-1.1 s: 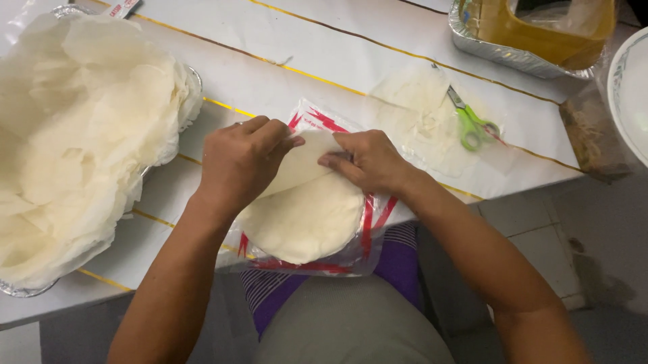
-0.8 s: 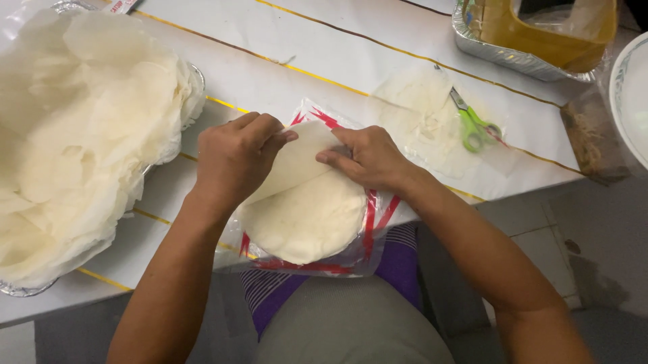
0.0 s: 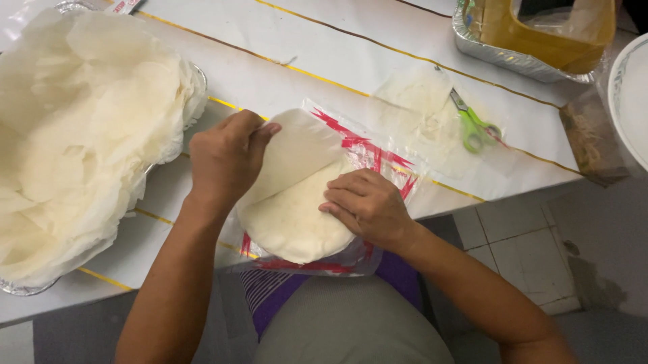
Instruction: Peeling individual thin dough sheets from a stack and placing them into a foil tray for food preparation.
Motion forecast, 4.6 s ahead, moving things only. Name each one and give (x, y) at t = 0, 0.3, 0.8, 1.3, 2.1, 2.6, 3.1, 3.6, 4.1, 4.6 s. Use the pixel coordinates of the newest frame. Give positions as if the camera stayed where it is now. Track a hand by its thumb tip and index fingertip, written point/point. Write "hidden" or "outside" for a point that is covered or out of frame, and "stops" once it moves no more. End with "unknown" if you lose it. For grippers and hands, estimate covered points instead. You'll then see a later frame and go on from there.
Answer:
thin round translucent dough sheet: (292, 153) (283, 149) (274, 145) (259, 139) (247, 133) (241, 127) (235, 124) (238, 120) (246, 124) (233, 118)
left hand: (272, 126)/(259, 131) (254, 123)/(241, 132) (240, 122)/(225, 134) (220, 112)/(207, 126) (198, 102)/(188, 121) (191, 96)/(181, 115) (183, 92)/(177, 112) (192, 84)/(180, 105) (202, 101)/(197, 117) (182, 87)/(178, 108)
right hand: (322, 203)/(326, 197) (323, 203)/(327, 197) (322, 202)/(328, 197) (322, 202)/(328, 197) (323, 201)/(328, 197) (323, 201)/(328, 197) (324, 200)/(329, 196) (325, 199)/(329, 196) (336, 190)/(339, 187) (337, 190)/(340, 187)

